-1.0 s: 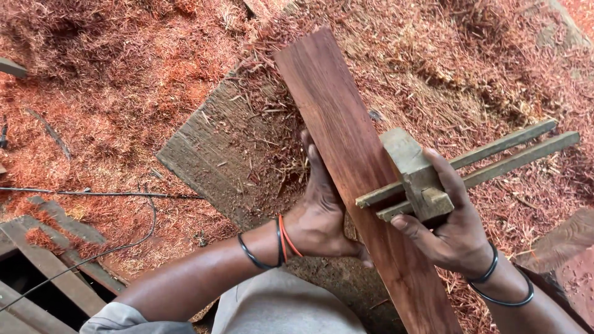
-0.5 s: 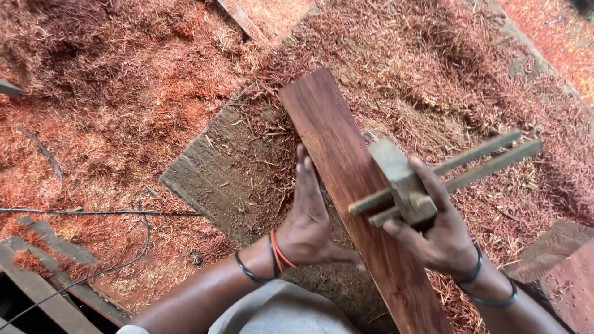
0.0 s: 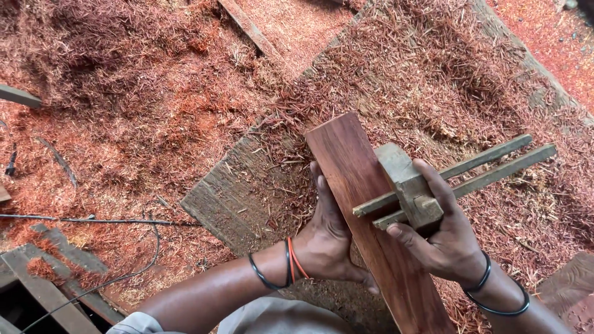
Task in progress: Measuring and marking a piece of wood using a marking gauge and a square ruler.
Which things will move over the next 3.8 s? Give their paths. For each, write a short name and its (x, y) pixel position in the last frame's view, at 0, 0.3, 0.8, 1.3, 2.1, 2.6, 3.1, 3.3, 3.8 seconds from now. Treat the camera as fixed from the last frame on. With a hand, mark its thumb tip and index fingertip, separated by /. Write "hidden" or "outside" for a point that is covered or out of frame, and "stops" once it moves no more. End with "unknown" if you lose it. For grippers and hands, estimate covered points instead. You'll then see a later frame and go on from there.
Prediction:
wooden marking gauge: (410, 188) (387, 148) (390, 179) (379, 148) (436, 273) (415, 233) (372, 143) (404, 170) outside
left hand: (374, 291)/(354, 192) (372, 293)/(332, 188) (365, 293)/(319, 196) (369, 295)/(339, 196) (357, 265)/(341, 177) (366, 285)/(381, 214) (364, 300)/(353, 206) (359, 281)/(355, 194) outside/(373, 276)
right hand: (394, 233)/(418, 167) (369, 190)/(394, 119) (380, 223)/(397, 162) (363, 190)/(382, 124) (424, 310)/(444, 260) (399, 271)/(423, 215) (353, 178)/(379, 115) (378, 211)/(415, 147) outside

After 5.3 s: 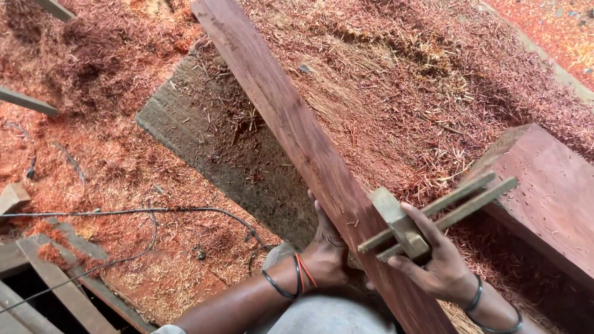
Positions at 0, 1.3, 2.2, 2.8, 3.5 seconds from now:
wooden marking gauge: (400, 225) outside outside (430, 326) (481, 290)
left hand: (373, 286)/(360, 216) outside/(351, 276) outside/(392, 333) outside/(416, 324) outside
right hand: (391, 263)/(401, 208) outside outside outside/(436, 304) (455, 310)/(493, 275)

